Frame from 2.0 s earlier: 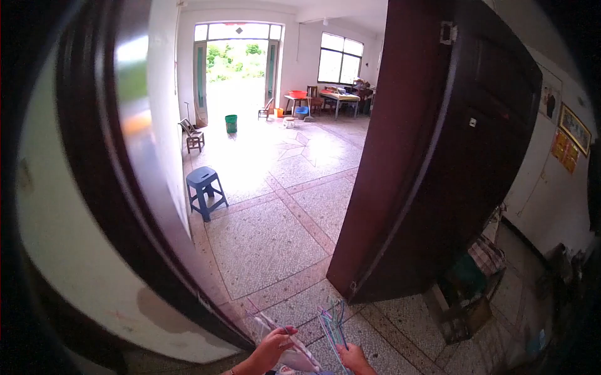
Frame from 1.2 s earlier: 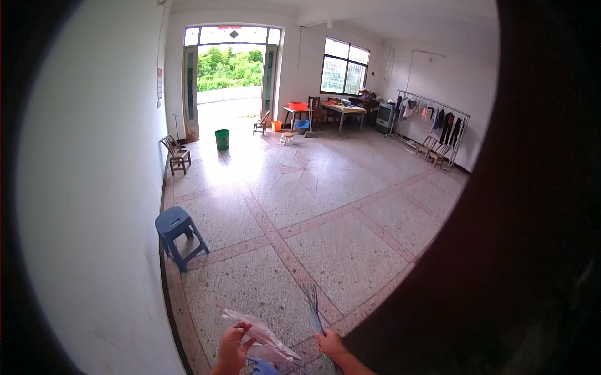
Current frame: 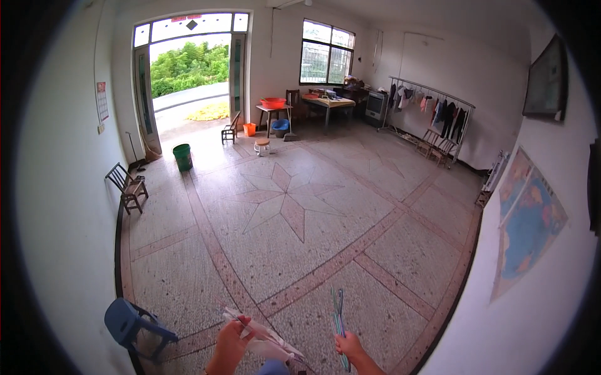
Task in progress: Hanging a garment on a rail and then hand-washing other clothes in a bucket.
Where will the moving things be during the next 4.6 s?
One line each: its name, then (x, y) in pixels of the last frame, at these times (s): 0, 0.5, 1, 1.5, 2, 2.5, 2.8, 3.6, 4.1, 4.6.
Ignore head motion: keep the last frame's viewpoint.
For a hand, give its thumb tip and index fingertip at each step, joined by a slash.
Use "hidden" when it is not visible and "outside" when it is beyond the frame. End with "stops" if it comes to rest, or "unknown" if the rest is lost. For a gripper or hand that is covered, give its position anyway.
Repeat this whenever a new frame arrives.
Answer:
pale pink and white garments on hangers: (266, 341) (277, 248) (319, 186) (316, 162) (303, 137) (279, 131) (261, 124) (232, 117) (211, 114) (204, 111)
bunch of empty colourful hangers: (340, 325) (361, 262) (367, 215) (355, 184) (332, 160) (301, 143) (287, 136) (249, 122) (239, 121) (220, 114)
left hand: (236, 326)/(241, 320) (272, 236)/(272, 233) (302, 178)/(305, 177) (307, 156)/(308, 155) (297, 136)/(296, 136) (273, 130)/(270, 130) (255, 123)/(253, 124) (225, 116)/(224, 116) (207, 113)/(207, 113) (198, 110)/(198, 110)
right hand: (336, 336)/(338, 341) (355, 269)/(355, 274) (364, 220)/(364, 223) (355, 188)/(356, 191) (335, 164)/(337, 166) (304, 145)/(305, 146) (289, 137)/(290, 138) (251, 123)/(252, 123) (240, 121)/(241, 122) (221, 114)/(222, 115)

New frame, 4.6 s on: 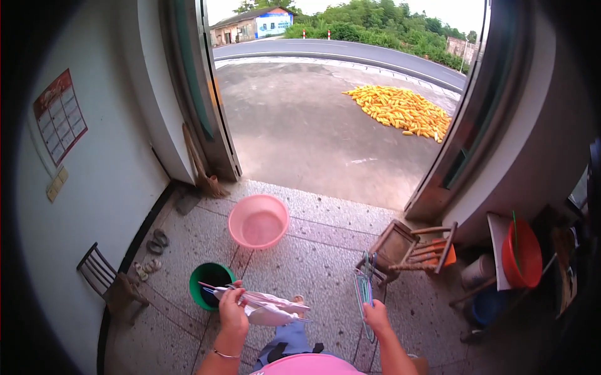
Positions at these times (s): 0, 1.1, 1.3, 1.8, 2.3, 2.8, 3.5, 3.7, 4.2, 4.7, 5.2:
pale pink and white garments on hangers: (268, 308) (355, 126) (366, 115) (396, 101) (419, 102) (446, 103) (471, 111) (475, 111) (488, 115) (494, 117) (501, 116)
bunch of empty colourful hangers: (364, 291) (394, 151) (403, 145) (425, 145) (443, 132) (461, 140) (486, 136) (489, 140) (499, 142) (505, 136) (511, 139)
left hand: (239, 292)/(238, 284) (344, 115)/(345, 115) (360, 106)/(361, 107) (390, 93)/(391, 94) (415, 94)/(417, 96) (444, 99)/(445, 100) (468, 105)/(468, 107) (474, 107)/(474, 108) (485, 109)/(485, 110) (492, 112)/(491, 113) (499, 112)/(499, 113)
right hand: (364, 303)/(365, 306) (394, 156)/(394, 158) (402, 147)/(401, 149) (422, 145)/(421, 147) (441, 133)/(440, 133) (458, 139)/(457, 140) (484, 136)/(484, 136) (488, 140)/(487, 139) (498, 141)/(498, 141) (504, 136)/(504, 136) (509, 139)/(509, 139)

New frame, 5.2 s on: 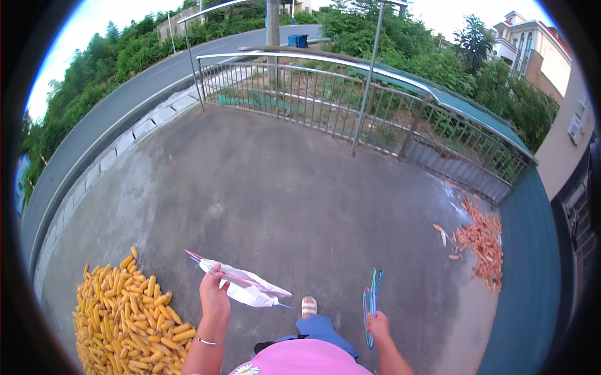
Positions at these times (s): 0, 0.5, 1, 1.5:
pale pink and white garments on hangers: (247, 286) (265, 183) (273, 114) (268, 80)
bunch of empty colourful hangers: (373, 304) (339, 182) (328, 142) (324, 100)
left hand: (217, 275)/(218, 266) (246, 167)/(250, 165) (263, 108)/(265, 108) (259, 73)/(262, 75)
right hand: (369, 314)/(369, 318) (339, 191)/(341, 194) (328, 147)/(329, 150) (324, 103)/(325, 104)

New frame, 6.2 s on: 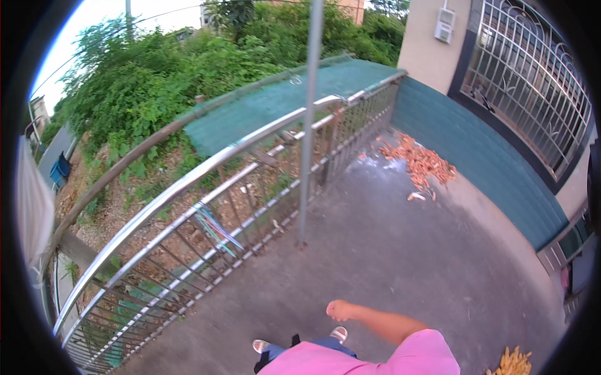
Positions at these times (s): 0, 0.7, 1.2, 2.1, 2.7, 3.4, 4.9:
left hand: outside (380, 304)/(380, 304) (456, 264)/(454, 265) (526, 267)/(525, 268) (549, 277)/(547, 278) (557, 280)/(556, 282) (560, 269)/(559, 268)
right hand: (326, 315)/(328, 317) (421, 334)/(418, 337) (461, 319)/(458, 321) (527, 299)/(524, 303) (544, 303)/(543, 306) (559, 299)/(558, 299) (562, 301)/(561, 301)

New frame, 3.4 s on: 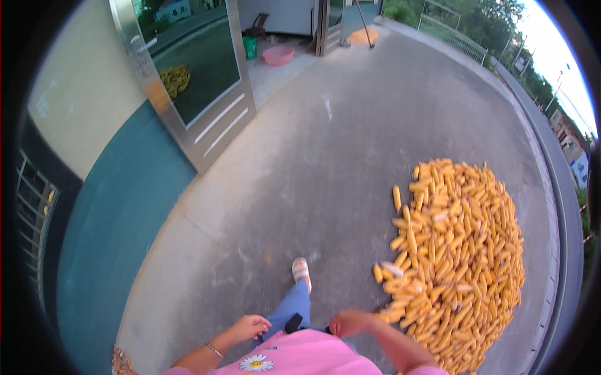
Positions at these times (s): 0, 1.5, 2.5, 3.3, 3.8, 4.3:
left hand: (266, 328)/(271, 327) (247, 117)/(245, 120) (252, 76)/(251, 77) (233, 53)/(233, 55) (219, 48)/(219, 48) (236, 33)/(237, 34)
right hand: (337, 338)/(334, 333) (325, 111)/(325, 112) (294, 58)/(294, 60) (279, 47)/(279, 49) (262, 45)/(262, 47) (255, 48)/(255, 51)

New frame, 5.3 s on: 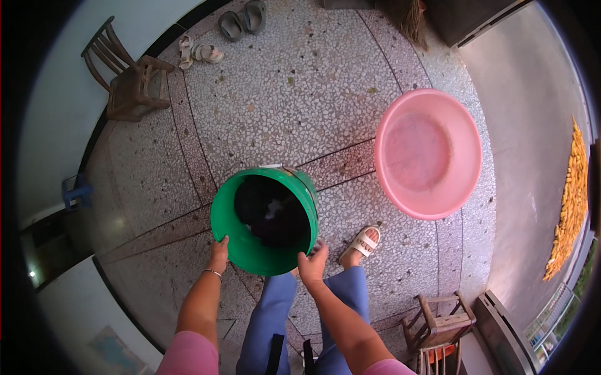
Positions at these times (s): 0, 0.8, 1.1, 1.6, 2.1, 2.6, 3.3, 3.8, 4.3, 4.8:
green bucket: (265, 219) (311, 180) (308, 178) (312, 178) (314, 175) (327, 172) stops
pink plastic basin: (428, 154) (428, 154) (421, 154) (416, 163) (420, 177) stops
wet black garment: (252, 202) (252, 202) (252, 202) (252, 202) (252, 202) (296, 176) (302, 178) (305, 202) (316, 204) (316, 204)
wet purple garment: hidden hidden hidden (340, 156) (340, 156) (340, 156) (340, 156) (340, 156) (340, 156) (338, 170)
left hand: (228, 237)/(228, 237) (317, 232)/(325, 228) (264, 221)/(264, 219) (261, 158)/(258, 152) (261, 152)/(268, 148) (272, 154)/(277, 153) (294, 196)/(303, 160) (298, 211)/(312, 189) (330, 199)/(357, 178) (345, 178)/(356, 168)
right hand: (303, 253)/(319, 242) (355, 149)/(360, 136) (389, 198)/(397, 183) (391, 223)/(390, 215) (345, 174)/(336, 150) (307, 188)/(292, 171) (314, 187)/(305, 178) (325, 215)/(315, 199) (404, 170)/(408, 161) (388, 173)/(387, 166)

